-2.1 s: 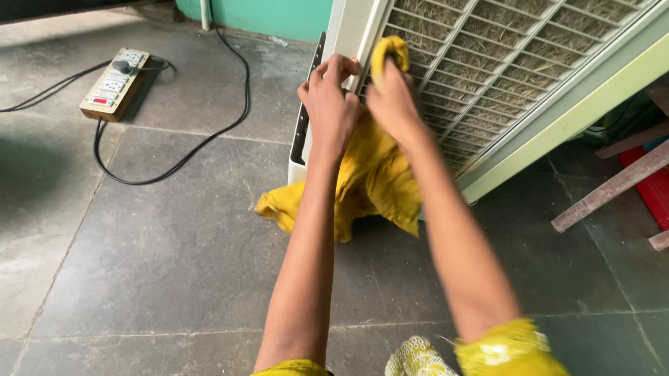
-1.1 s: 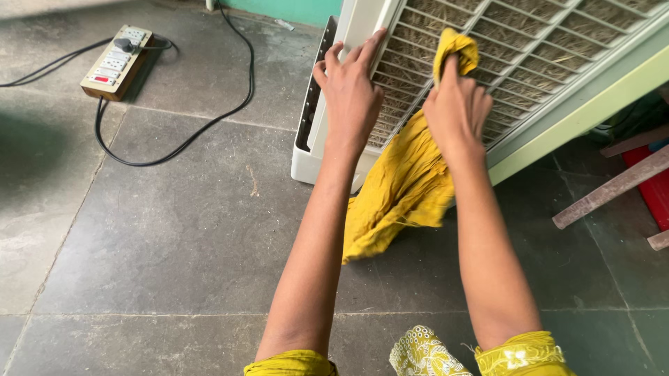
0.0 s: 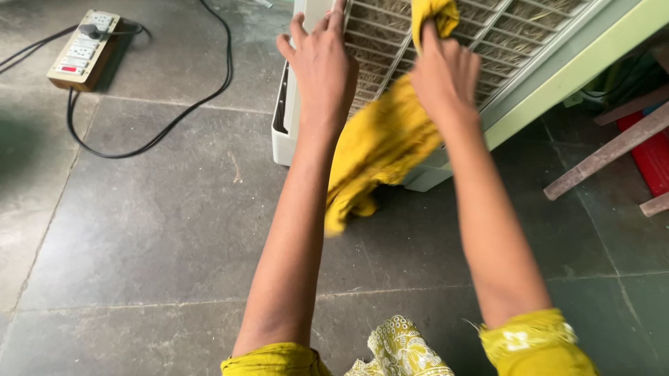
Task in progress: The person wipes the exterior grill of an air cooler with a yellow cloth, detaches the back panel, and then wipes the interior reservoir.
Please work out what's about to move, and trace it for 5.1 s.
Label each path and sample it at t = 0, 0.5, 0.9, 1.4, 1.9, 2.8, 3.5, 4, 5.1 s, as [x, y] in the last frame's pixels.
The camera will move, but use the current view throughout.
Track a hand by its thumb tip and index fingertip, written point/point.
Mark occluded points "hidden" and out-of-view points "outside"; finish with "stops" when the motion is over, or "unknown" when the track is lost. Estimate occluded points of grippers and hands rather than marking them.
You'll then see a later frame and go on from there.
yellow cloth: [383, 141] [413, 172] [410, 159] [411, 159] [439, 177] [439, 173] [442, 168] [474, 167] [455, 148]
left hand: [328, 51]/outside [360, 60]/outside [370, 57]/outside [355, 58]/outside [350, 59]/outside stops
right hand: [421, 57]/[423, 37] [434, 67]/[436, 48] [425, 63]/[430, 40] [449, 60]/[461, 53] [502, 98]/[516, 69] [494, 85]/[508, 61] [481, 76]/[512, 39] [544, 63]/[565, 31] [523, 53]/[538, 22]

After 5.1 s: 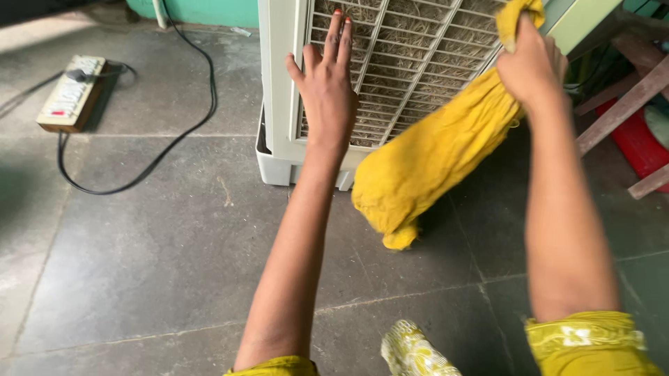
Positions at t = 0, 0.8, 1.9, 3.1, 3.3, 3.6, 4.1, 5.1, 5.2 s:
yellow cloth: [434, 151] [413, 162] [393, 150] [370, 163] [371, 170] [373, 181] [355, 183] [341, 147] [354, 151]
left hand: [323, 81]/[343, 20] [325, 80]/[346, 21] [318, 79]/[345, 19] [340, 77]/[344, 75] [333, 77]/[344, 73] [379, 118]/[351, 116] [341, 83]/[360, 76] [347, 44]/[352, 21] [336, 44]/[344, 16]
right hand: [485, 56]/[496, 25] [433, 57]/[444, 24] [440, 61]/[455, 24] [413, 110]/[399, 99] [390, 113]/[391, 106] [426, 103]/[406, 93] [373, 107]/[370, 98] [412, 72]/[432, 48] [412, 72]/[433, 49]

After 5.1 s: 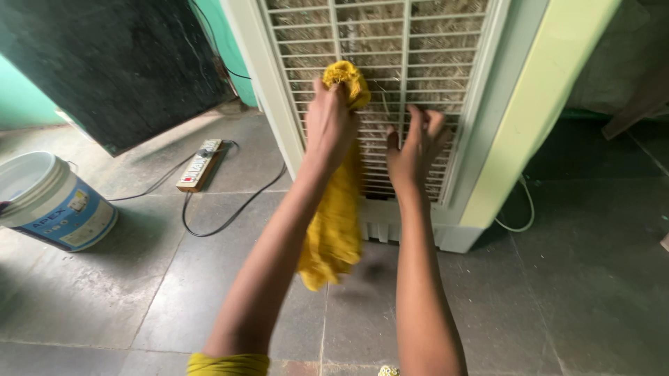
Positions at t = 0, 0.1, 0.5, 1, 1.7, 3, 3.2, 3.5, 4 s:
yellow cloth: [337, 198] [348, 203] [334, 191] [331, 193] [332, 185] [309, 190] [311, 189] [342, 186] [322, 184]
left hand: [335, 113]/[338, 95] [323, 115]/[328, 93] [319, 102]/[323, 92] [304, 114]/[305, 99] [321, 98]/[322, 81] [305, 79]/[298, 73] [298, 79]/[290, 78] [339, 79]/[339, 74] [301, 84]/[302, 75]
right hand: [395, 129]/[407, 107] [396, 129]/[409, 108] [400, 139]/[410, 107] [401, 138]/[417, 106] [397, 139]/[414, 105] [400, 146]/[421, 106] [400, 146]/[422, 106] [400, 145]/[422, 105] [399, 150]/[420, 110]

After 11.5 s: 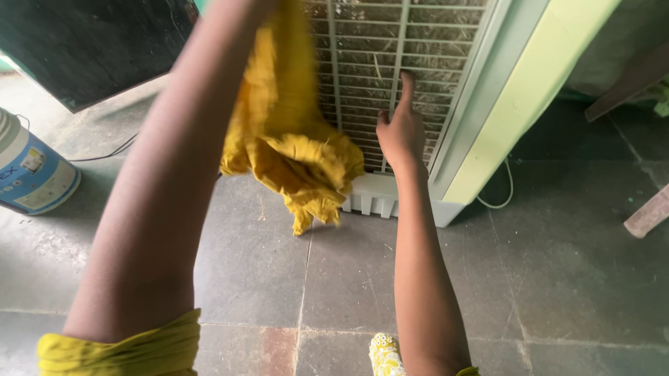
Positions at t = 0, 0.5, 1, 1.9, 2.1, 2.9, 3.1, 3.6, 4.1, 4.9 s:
yellow cloth: hidden [309, 153] [314, 222] [327, 186] [346, 191] [346, 189] [330, 207] [329, 215] [346, 207] [349, 200]
right hand: [385, 115]/[406, 73] [390, 116]/[414, 74] [385, 115]/[411, 69] [361, 136]/[366, 151] [377, 109]/[380, 131] [374, 124]/[398, 147] [368, 106]/[370, 115] [345, 154]/[358, 170] [368, 119]/[393, 96] [351, 80]/[370, 72]

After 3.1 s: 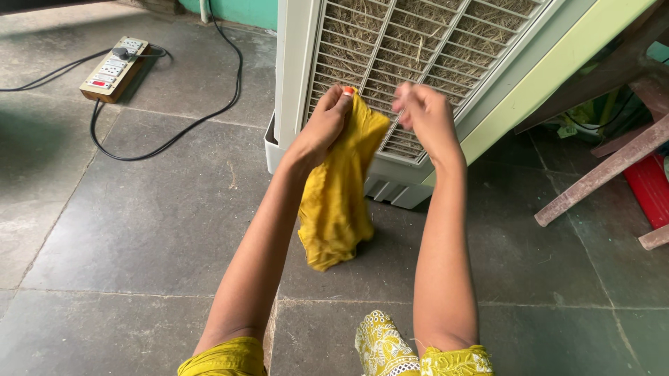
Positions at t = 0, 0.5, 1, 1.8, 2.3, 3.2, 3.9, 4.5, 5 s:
yellow cloth: [340, 183] [343, 190] [356, 184] [355, 177] [379, 177] [375, 176] [359, 172] [386, 189] [371, 180]
left hand: [352, 92]/[360, 99] [352, 113]/[358, 109] [345, 123]/[340, 111] [321, 76]/[337, 24] [313, 76]/[340, 25] [329, 79]/[339, 30] [322, 80]/[347, 29] [316, 86]/[345, 30] [315, 82]/[346, 30]
right hand: [400, 89]/[392, 98] [365, 132]/[366, 149] [396, 102]/[412, 84] [377, 60]/[394, 57] [421, 86]/[441, 66] [406, 67]/[421, 49] [387, 77]/[396, 54] [433, 76]/[446, 40] [430, 66]/[444, 48]

